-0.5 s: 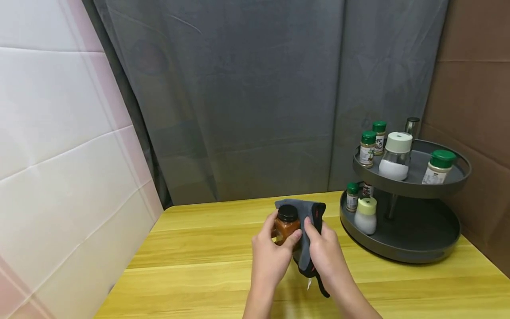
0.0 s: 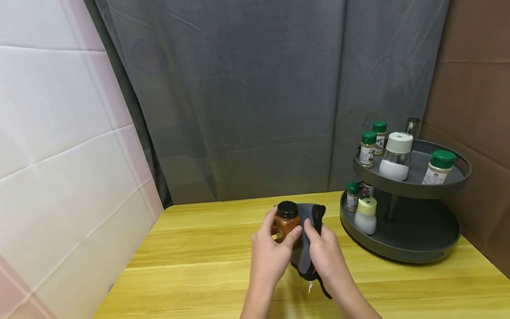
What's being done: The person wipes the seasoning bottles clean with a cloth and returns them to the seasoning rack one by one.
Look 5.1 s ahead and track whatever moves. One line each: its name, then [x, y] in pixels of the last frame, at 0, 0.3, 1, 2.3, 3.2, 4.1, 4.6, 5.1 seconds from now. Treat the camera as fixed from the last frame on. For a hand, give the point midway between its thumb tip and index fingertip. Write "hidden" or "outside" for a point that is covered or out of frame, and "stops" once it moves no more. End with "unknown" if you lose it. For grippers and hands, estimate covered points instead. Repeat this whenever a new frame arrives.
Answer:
orange spice bottle with black cap: [286, 222] [289, 227] [285, 224] [283, 228] [284, 227] [274, 223] [272, 230] [280, 225]
gray cloth with black trim: [307, 236] [309, 222] [304, 239] [301, 245] [299, 231] [297, 244] [304, 224] [300, 225]
left hand: [281, 215] [284, 219] [281, 219] [275, 221] [276, 221] [262, 209] [263, 215] [276, 213]
right hand: [294, 216] [296, 210] [291, 219] [287, 223] [285, 219] [286, 223] [300, 207] [280, 224]

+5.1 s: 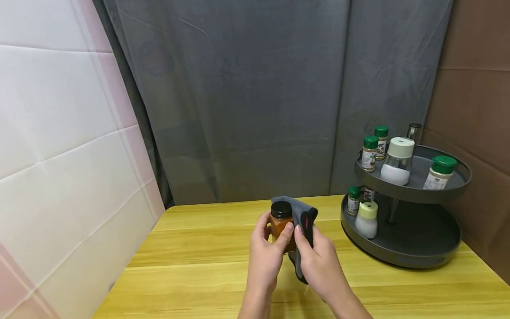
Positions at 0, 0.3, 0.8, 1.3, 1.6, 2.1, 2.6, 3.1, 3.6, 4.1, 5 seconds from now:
gray cloth with black trim: [301, 227] [308, 227] [304, 243] [298, 250] [304, 227] [307, 228] [306, 235] [303, 247] [300, 251] [299, 251] [303, 234]
left hand: [278, 215] [284, 220] [282, 221] [277, 219] [282, 223] [284, 223] [281, 222] stops
right hand: [282, 225] [291, 216] [291, 221] [287, 227] [288, 219] [291, 220] [289, 220] [289, 223] [287, 226] [286, 227] [290, 219]

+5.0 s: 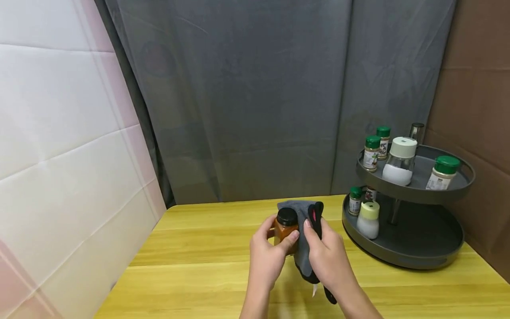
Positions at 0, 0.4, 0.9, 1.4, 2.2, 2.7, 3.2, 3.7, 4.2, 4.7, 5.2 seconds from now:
orange spice bottle with black cap: [286, 229] [285, 226] [285, 227] [288, 230] [285, 230] [285, 229] [285, 231] [285, 231] [282, 228] [277, 226] [264, 229]
gray cloth with black trim: [304, 234] [300, 254] [300, 252] [305, 239] [301, 253] [303, 241] [306, 232] [305, 236] [300, 244] [296, 252] [302, 242]
left hand: [280, 221] [280, 218] [279, 220] [282, 221] [278, 222] [279, 220] [279, 222] [279, 222] [276, 219] [269, 216] [246, 212]
right hand: [291, 219] [290, 226] [290, 227] [293, 221] [290, 227] [291, 222] [293, 217] [291, 220] [289, 221] [284, 230] [299, 218]

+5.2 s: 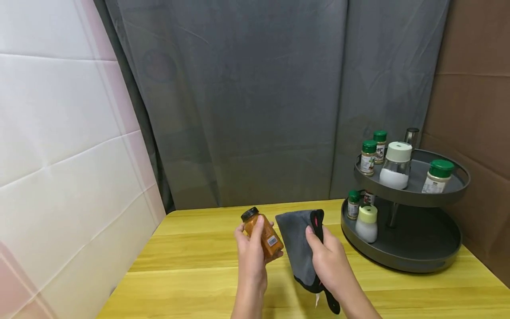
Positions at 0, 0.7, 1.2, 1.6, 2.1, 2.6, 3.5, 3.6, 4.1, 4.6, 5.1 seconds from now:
orange spice bottle with black cap: [262, 232] [282, 233] [285, 236] [289, 239] [287, 235] [281, 232] [285, 236] [281, 232] [284, 234] [286, 237] [287, 237]
gray cloth with black trim: [300, 245] [302, 246] [303, 234] [306, 237] [303, 247] [298, 256] [301, 234] [299, 243] [301, 241] stops
left hand: [245, 216] [274, 221] [278, 226] [280, 228] [278, 225] [273, 221] [277, 225] [273, 222] [275, 224] [278, 225] [279, 226]
right hand: [297, 222] [285, 228] [289, 224] [291, 220] [290, 224] [286, 228] [287, 222] [283, 228] [284, 228] [286, 226] [288, 224]

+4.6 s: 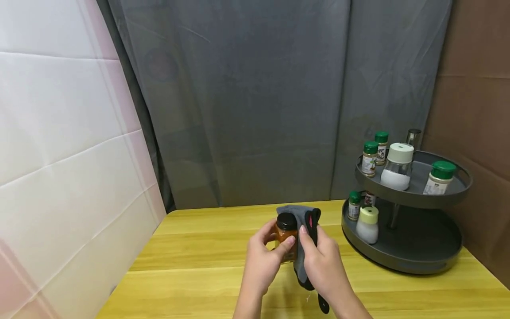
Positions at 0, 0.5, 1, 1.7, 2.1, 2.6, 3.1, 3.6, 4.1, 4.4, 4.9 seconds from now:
orange spice bottle with black cap: [287, 237] [289, 237] [289, 238] [278, 234] [263, 236] [274, 238] [282, 233] [289, 236] [288, 238] [283, 234] [283, 235]
gray cloth with black trim: [304, 238] [305, 239] [306, 240] [297, 245] [301, 247] [307, 240] [303, 249] [308, 236] [307, 235] [301, 252] [302, 249]
left hand: [279, 225] [280, 226] [280, 226] [270, 223] [238, 217] [264, 222] [273, 221] [280, 224] [279, 225] [274, 223] [274, 223]
right hand: [288, 226] [289, 224] [291, 224] [283, 232] [294, 224] [305, 216] [285, 233] [290, 224] [290, 223] [286, 231] [286, 230]

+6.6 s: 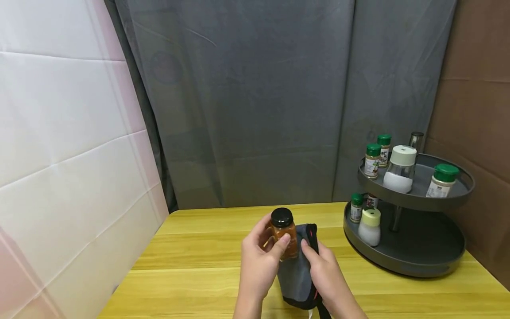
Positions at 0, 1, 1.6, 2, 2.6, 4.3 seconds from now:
orange spice bottle with black cap: [284, 234] [291, 239] [291, 237] [288, 236] [291, 243] [379, 228]
gray cloth with black trim: [300, 268] [312, 257] [315, 260] [313, 264] [312, 263] [343, 297]
left hand: [273, 222] [276, 229] [275, 229] [276, 229] [275, 233] [367, 218]
right hand: [289, 237] [313, 228] [316, 230] [316, 232] [313, 233] [342, 282]

